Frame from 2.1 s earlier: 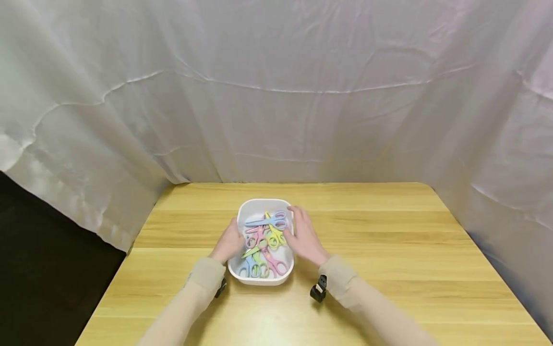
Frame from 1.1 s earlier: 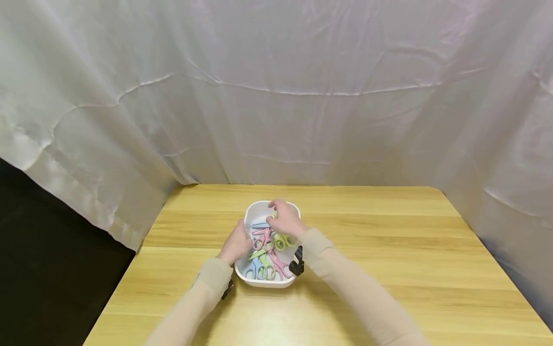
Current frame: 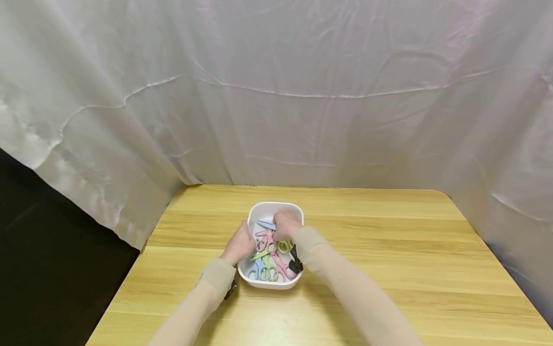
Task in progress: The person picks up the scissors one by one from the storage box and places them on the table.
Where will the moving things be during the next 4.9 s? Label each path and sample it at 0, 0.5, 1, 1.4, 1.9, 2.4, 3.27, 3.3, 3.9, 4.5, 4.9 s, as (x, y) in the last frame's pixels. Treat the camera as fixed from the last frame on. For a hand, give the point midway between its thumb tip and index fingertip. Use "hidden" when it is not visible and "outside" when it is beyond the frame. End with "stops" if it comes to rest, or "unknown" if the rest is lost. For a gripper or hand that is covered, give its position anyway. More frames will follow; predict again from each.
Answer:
blue scissors: (272, 227) (273, 228) (271, 229) (271, 229) (274, 229) (278, 226) (288, 223) (289, 223) (304, 224) (321, 230) (327, 236)
right hand: (277, 233) (277, 234) (272, 233) (271, 232) (271, 228) (273, 222) (285, 216) (286, 216) (304, 217) (321, 225) (327, 231)

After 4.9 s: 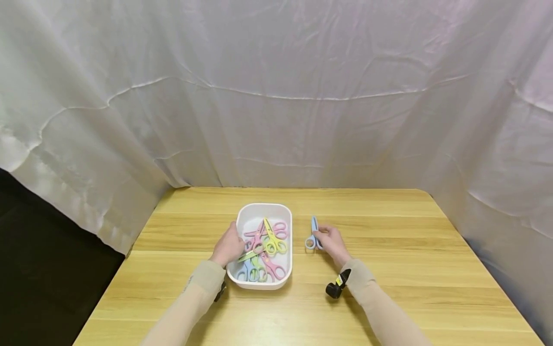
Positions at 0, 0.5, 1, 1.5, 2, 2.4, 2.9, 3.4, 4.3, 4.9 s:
right hand: (315, 231) (315, 232) (314, 233) (320, 235) (320, 238) (320, 238) (320, 237) (320, 238) (322, 233) (295, 208)

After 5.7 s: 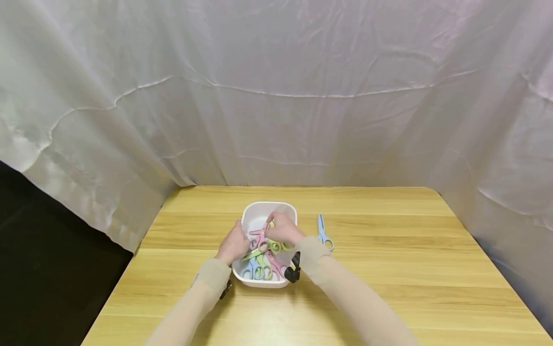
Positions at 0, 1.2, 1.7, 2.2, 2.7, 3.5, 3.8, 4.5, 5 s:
yellow scissors: (277, 242) (277, 248) (278, 249) (277, 250) (278, 251) (278, 254) (277, 253) (271, 241) (268, 235)
right hand: (269, 230) (270, 247) (271, 238) (274, 230) unknown

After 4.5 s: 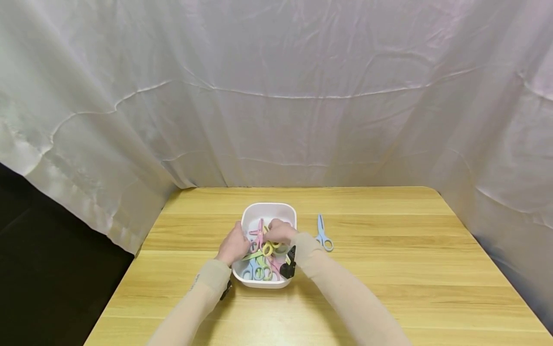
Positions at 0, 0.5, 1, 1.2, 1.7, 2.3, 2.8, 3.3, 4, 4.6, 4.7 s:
yellow scissors: (270, 241) (267, 235) (268, 230) (268, 227) (271, 223) (284, 221) (299, 220) (313, 219) (334, 226) (346, 233) (348, 234)
right hand: (268, 238) (266, 231) (264, 225) (265, 223) (269, 217) (281, 214) (297, 214) (312, 214) (332, 222) (346, 228) (347, 228)

